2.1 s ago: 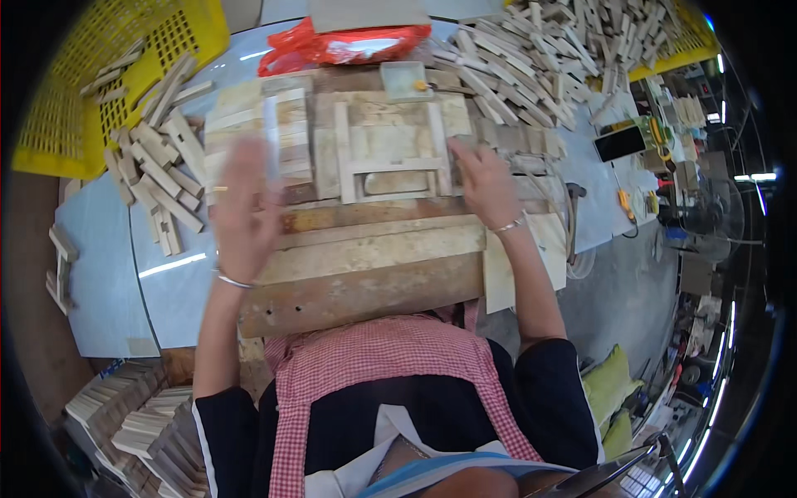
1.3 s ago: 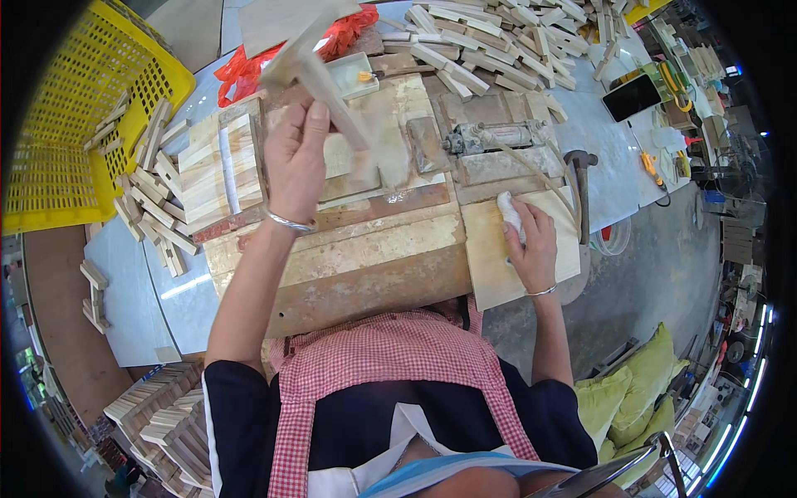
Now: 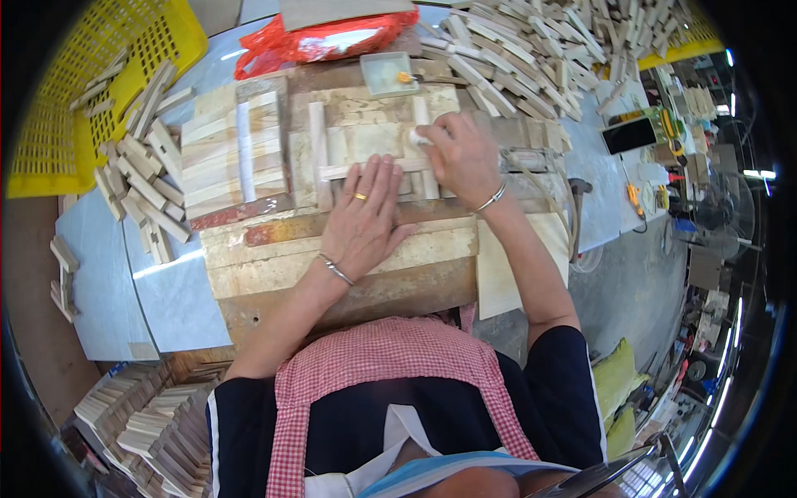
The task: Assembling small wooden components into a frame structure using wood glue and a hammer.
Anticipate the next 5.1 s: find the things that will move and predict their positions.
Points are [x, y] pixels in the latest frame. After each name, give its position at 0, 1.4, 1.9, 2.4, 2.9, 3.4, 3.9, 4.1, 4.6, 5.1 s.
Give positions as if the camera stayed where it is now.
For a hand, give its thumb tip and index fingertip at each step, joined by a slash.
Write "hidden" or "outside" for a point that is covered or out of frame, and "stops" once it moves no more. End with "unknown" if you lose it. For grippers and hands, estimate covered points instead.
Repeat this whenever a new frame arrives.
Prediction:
H-shaped wooden frame: [371, 168] [371, 168] [371, 168] [371, 168] [371, 168] [359, 122] [109, 287] [111, 285] [118, 289] [114, 292]
white wiping cloth: [420, 136] [519, 244] stops
claw hammer: [578, 200] [593, 189] [460, 175] [439, 154] [476, 134] [583, 194] hidden hidden hidden [575, 190]
notched wooden side slat: hidden hidden hidden hidden hidden hidden hidden hidden [229, 188] [338, 97]
left hand: [412, 225]/[395, 167] [407, 219]/[400, 163] [410, 221]/[402, 165] [414, 224]/[401, 168] [412, 215]/[397, 172] [367, 137]/[356, 121] [120, 284]/[113, 278] [124, 283]/[117, 275] [128, 281]/[121, 272] [115, 253]/[99, 238]
right hand: [428, 147]/[418, 133] [585, 214]/[590, 212] [477, 208]/[484, 173] [458, 200]/[464, 159] [497, 182]/[502, 150] [583, 204]/[592, 194] [560, 152]/[560, 137] [389, 133]/[375, 114] [240, 206]/[224, 199] [320, 94]/[311, 42]

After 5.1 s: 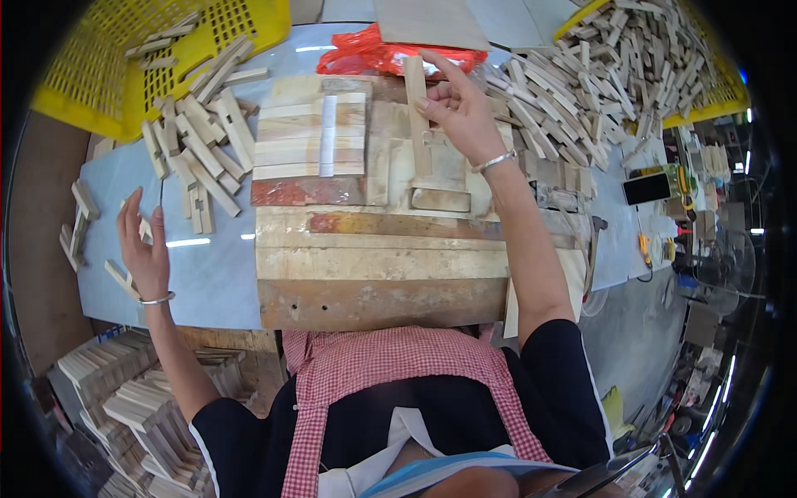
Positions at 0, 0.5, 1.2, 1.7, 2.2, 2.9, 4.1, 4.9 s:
notched wooden side slat: [418, 115] [398, 154] [398, 163] stops
wooden crossbar: hidden hidden [530, 143] [467, 136] [427, 184] [442, 185] stops
left hand: [155, 210]/[140, 190] [316, 168]/[328, 139] [371, 185]/[393, 160] [370, 182]/[397, 157] [372, 185]/[395, 160] [464, 245]/[458, 190] [456, 241]/[457, 192] [470, 252]/[489, 210]
right hand: [409, 108]/[410, 60] [394, 137]/[400, 111] [533, 130]/[539, 127] [502, 146]/[498, 143] [464, 193]/[448, 183] [442, 150]/[432, 135] [483, 144]/[490, 125] [482, 137]/[485, 130]

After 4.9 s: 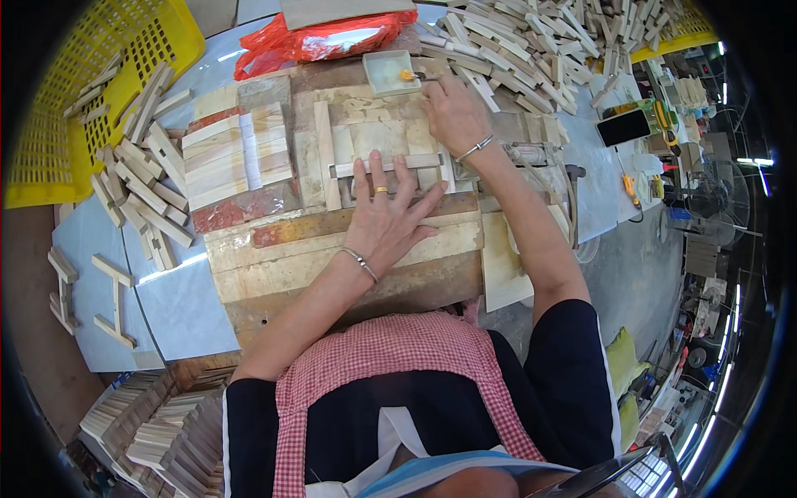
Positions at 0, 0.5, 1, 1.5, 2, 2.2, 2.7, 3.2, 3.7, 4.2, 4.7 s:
white wiping cloth: [517, 236] [517, 236] [517, 236] [498, 193] [323, 186] [325, 132] [516, 238] [512, 230] [488, 184] [430, 132] [384, 139]
notched wooden side slat: [326, 156] [326, 156] [326, 156] [326, 156] [326, 156] [326, 156] [322, 131] [430, 142] stops
wooden crossbar: [387, 164] [380, 165] [379, 165] [379, 165] [384, 158] [387, 154] [392, 146] [381, 162] stops
notched wooden side slat: [442, 147] [428, 142] [428, 142] [428, 142] [428, 142] [428, 142] [438, 129] [328, 151] stops
left hand: [432, 230]/[443, 181] [422, 230]/[435, 184] [421, 230]/[434, 184] [409, 222]/[396, 169] [409, 232]/[396, 200] [411, 224]/[401, 191] [391, 152]/[390, 141] [380, 176]/[388, 175] [405, 208]/[390, 160] [415, 222]/[399, 166] [409, 225]/[393, 182]
right hand: [424, 103]/[427, 94] [467, 119]/[467, 110] [522, 173]/[521, 161] [489, 202]/[492, 182] [342, 178]/[331, 168] [341, 139]/[336, 128] [518, 220]/[516, 204] [507, 228]/[513, 210] [479, 186]/[479, 164] [424, 142]/[421, 126] [390, 132]/[388, 116]

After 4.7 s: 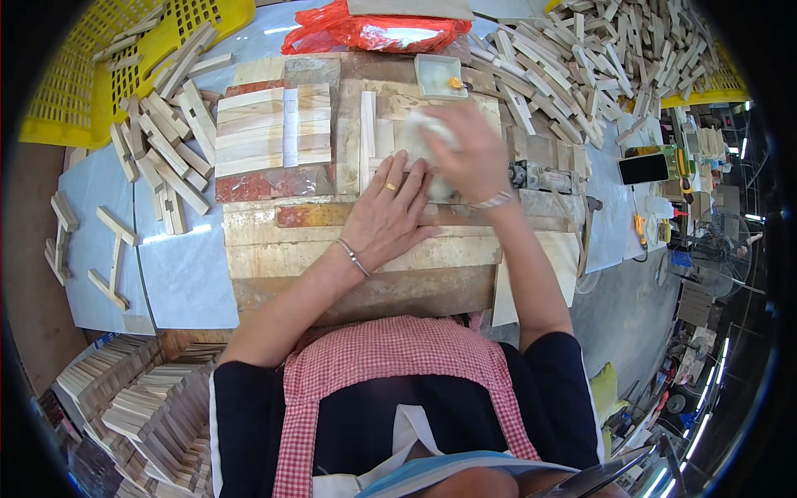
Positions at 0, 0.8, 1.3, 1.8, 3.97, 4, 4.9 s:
white wiping cloth: [427, 139] [534, 257] stops
claw hammer: [592, 214] [592, 214] [611, 189] [494, 173] hidden hidden [593, 210]
notched wooden side slat: [466, 151] [466, 151] [466, 151] [466, 151] [119, 223] [121, 220] [111, 229]
wooden crossbar: [413, 166] [413, 166] [413, 166] [413, 166] [117, 252] [118, 248] [110, 265]
notched wooden side slat: [367, 142] [367, 142] [367, 142] [367, 142] [102, 289] [102, 285] [104, 295]
left hand: [431, 229]/[422, 183] [431, 224]/[427, 168] [433, 222]/[429, 167] [432, 223]/[429, 167] [125, 249]/[118, 244] [126, 248]/[118, 242] [158, 215]/[141, 198]
right hand: [431, 134]/[432, 117] [589, 235]/[591, 227] [598, 226]/[602, 222] [509, 224]/[520, 196] [594, 188]/[598, 174] [584, 174]/[587, 158] [297, 125]/[287, 101]

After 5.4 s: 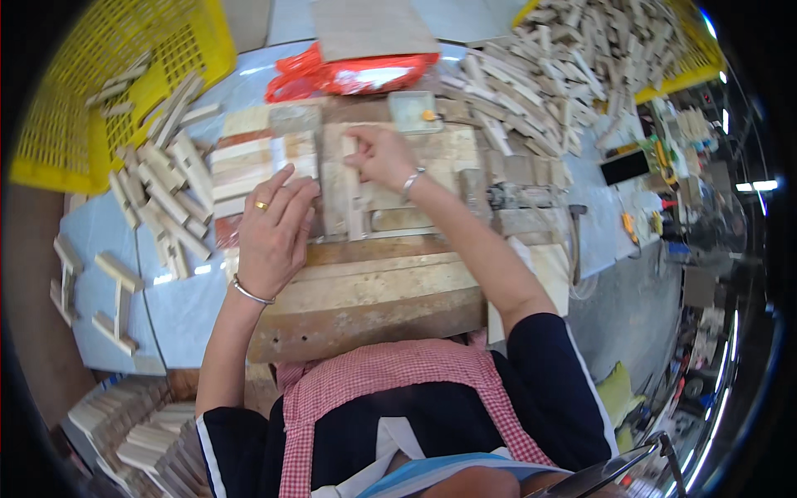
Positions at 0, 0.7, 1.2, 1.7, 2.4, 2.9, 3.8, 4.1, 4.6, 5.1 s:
wooden crossbar: hidden [505, 98] [394, 184] [399, 200] [393, 198] [404, 208] [405, 202] stops
notched wooden side slat: hidden hidden hidden hidden hidden [254, 135] [461, 190] [461, 194] [459, 191] [454, 185]
left hand: [304, 215]/[314, 187] [345, 220]/[350, 194] [341, 216]/[356, 190] [336, 215]/[354, 190] [425, 245]/[414, 194] [442, 265]/[436, 217] [426, 255]/[425, 200] [432, 257]/[441, 206] [435, 258]/[448, 210] [441, 260]/[456, 215]
right hand: [346, 160]/[345, 134] [503, 103]/[508, 94] [400, 188]/[386, 172] [443, 203]/[426, 190] [440, 202]/[421, 192] [247, 153]/[245, 138] [443, 150]/[449, 133] [440, 152]/[445, 137] [436, 147]/[443, 135] [443, 143]/[446, 133]

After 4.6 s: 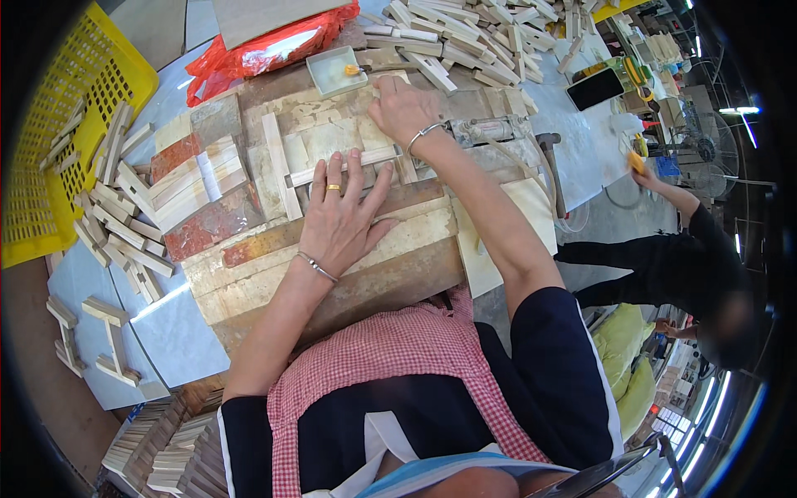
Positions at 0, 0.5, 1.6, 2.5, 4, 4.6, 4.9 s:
white wiping cloth: [487, 227] [487, 227] [406, 160] [474, 155] [449, 121] [289, 195] hidden
notched wooden side slat: [281, 167] [281, 167] [281, 167] [274, 164] hidden [102, 130] [136, 173]
wooden crossbar: [342, 166] [343, 165] [337, 165] [346, 160] hidden [184, 88] [235, 145]
notched wooden side slat: [398, 141] [388, 135] [388, 135] [381, 136] [355, 19] [232, 69] [272, 97]
left hand: [392, 218]/[392, 164] [399, 219]/[403, 167] [380, 215]/[358, 163] [352, 171]/[343, 158] [243, 40]/[243, 2] [170, 133]/[163, 103] [231, 175]/[230, 143]
right hand: [373, 101]/[378, 87] [378, 95]/[380, 84] [417, 170]/[418, 154] [466, 153]/[470, 137] [374, 133]/[375, 124] [294, 195]/[294, 181] [326, 122]/[324, 108]

